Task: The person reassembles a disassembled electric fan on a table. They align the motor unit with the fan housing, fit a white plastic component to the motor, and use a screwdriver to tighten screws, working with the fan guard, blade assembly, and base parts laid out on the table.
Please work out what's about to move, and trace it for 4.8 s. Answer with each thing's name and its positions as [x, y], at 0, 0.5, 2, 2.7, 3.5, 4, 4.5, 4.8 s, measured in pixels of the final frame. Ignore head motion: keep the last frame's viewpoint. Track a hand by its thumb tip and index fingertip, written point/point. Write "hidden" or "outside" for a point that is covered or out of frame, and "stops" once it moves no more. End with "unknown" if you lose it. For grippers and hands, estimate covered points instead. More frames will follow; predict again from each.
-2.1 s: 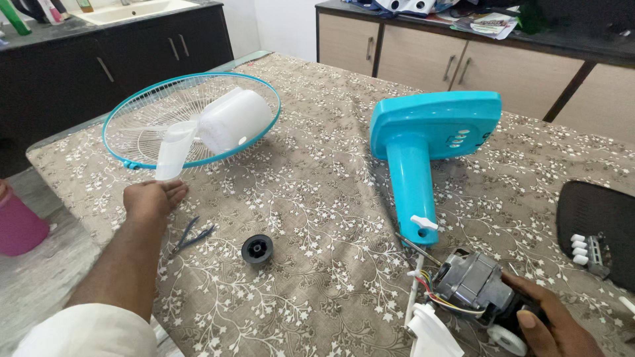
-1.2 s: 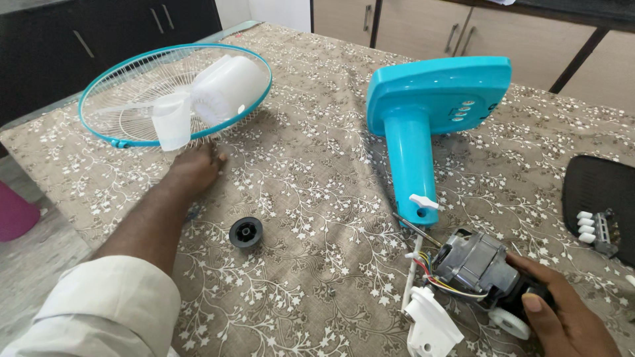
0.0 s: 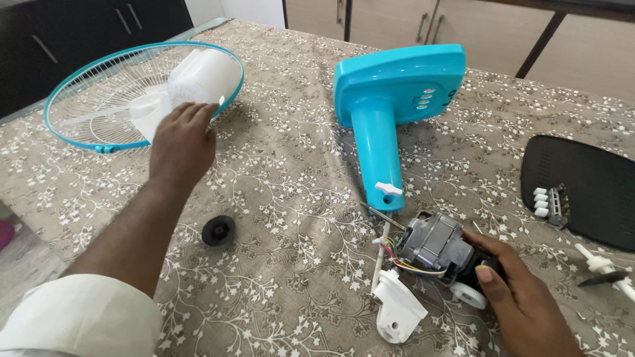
grey fan motor with black gearbox and white bracket: [439, 248] [445, 250] [451, 254] [467, 265] [470, 270] [464, 268] [457, 265] [461, 269]
left hand: [213, 126]/[217, 101] [198, 158]/[192, 129] [264, 168]/[271, 161] [270, 184]/[273, 184] [269, 203]/[272, 196] [257, 200]/[265, 196] [259, 198]/[271, 193] [258, 204]/[275, 196]
right hand: [478, 259]/[470, 235] [483, 266]/[469, 238] [481, 264]/[465, 239] [482, 272]/[475, 242] stops

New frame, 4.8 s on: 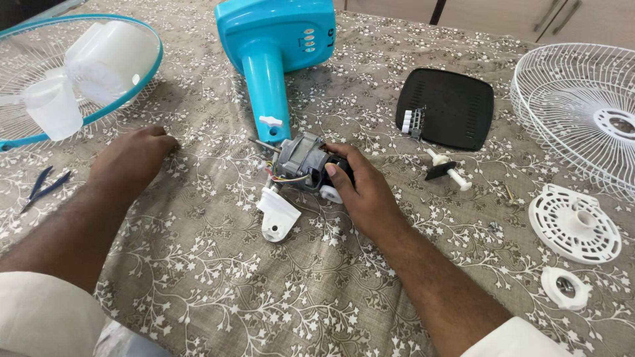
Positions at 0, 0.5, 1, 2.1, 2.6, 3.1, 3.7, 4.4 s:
grey fan motor with black gearbox and white bracket: [303, 164] [306, 164] [315, 162] [315, 162] [315, 162] [316, 164] [306, 165] [298, 175]
left hand: [159, 154]/[177, 146] [168, 149]/[170, 145] [214, 142]/[212, 134] [410, 182]/[413, 175] [314, 167]/[317, 157] [290, 158]/[290, 143] [295, 160]/[284, 138] [293, 163]/[283, 141]
right hand: [328, 167]/[327, 147] [328, 167]/[328, 147] [347, 153]/[341, 140] [445, 122]/[445, 122] [408, 195]/[415, 191] [365, 169]/[368, 154] [330, 195]/[338, 185] [343, 194]/[353, 184]

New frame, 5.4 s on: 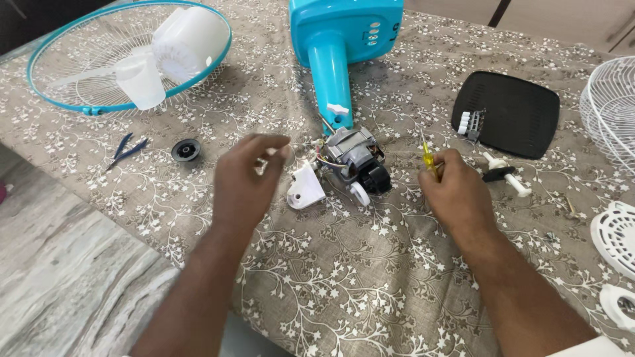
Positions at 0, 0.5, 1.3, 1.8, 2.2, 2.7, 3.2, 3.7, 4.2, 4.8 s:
grey fan motor with black gearbox and white bracket: [352, 159] [352, 159] [352, 159] [352, 159] [353, 153] [361, 150] [376, 145] stops
yellow-handled screwdriver: [429, 159] [423, 156] [412, 170] [404, 179] [406, 179] [410, 179] [415, 179] stops
left hand: [288, 152]/[290, 144] [267, 187]/[266, 177] [255, 189]/[255, 178] [256, 187]/[259, 177] [259, 186]/[259, 180] [266, 192]/[265, 182] [268, 192]/[268, 180] [354, 174]/[359, 162] [366, 196]/[366, 189] [371, 198]/[372, 193]
right hand: [423, 172]/[439, 162] [420, 170]/[429, 149] [413, 179]/[426, 161] [414, 168]/[425, 154] [352, 215]/[358, 196] [387, 203]/[366, 188] [405, 192]/[391, 182] [374, 214]/[388, 205] [384, 199]/[391, 192] [390, 195]/[407, 195]

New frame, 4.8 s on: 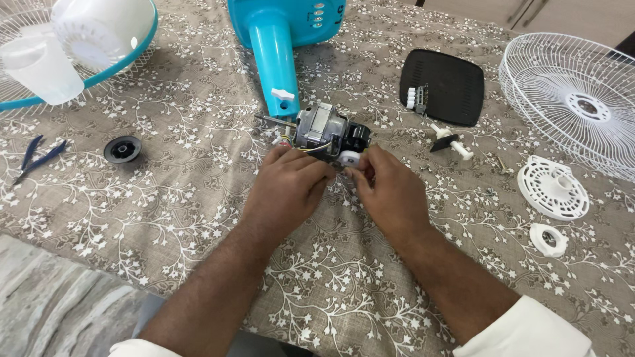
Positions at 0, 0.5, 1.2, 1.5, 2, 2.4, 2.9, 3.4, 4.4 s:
left hand: [330, 180]/[331, 175] [330, 179]/[330, 175] [333, 179]/[333, 175] [335, 180]/[336, 174] [335, 181]/[345, 174] [332, 178]/[342, 172] [338, 174]/[341, 170] stops
right hand: [347, 175]/[363, 173] [354, 183]/[369, 181] [345, 178]/[352, 175] [347, 176]/[354, 170] [351, 175]/[356, 168] [366, 160]/[367, 158] [362, 164]/[361, 156] [350, 169]/[359, 157] [349, 170]/[357, 163]

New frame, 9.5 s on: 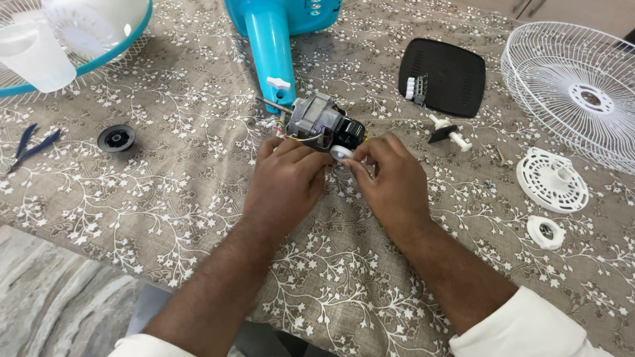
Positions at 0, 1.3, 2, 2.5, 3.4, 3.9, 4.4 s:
right hand: [344, 167]/[357, 160] [333, 168]/[341, 161] [343, 163]/[357, 157] [340, 164]/[350, 158] stops

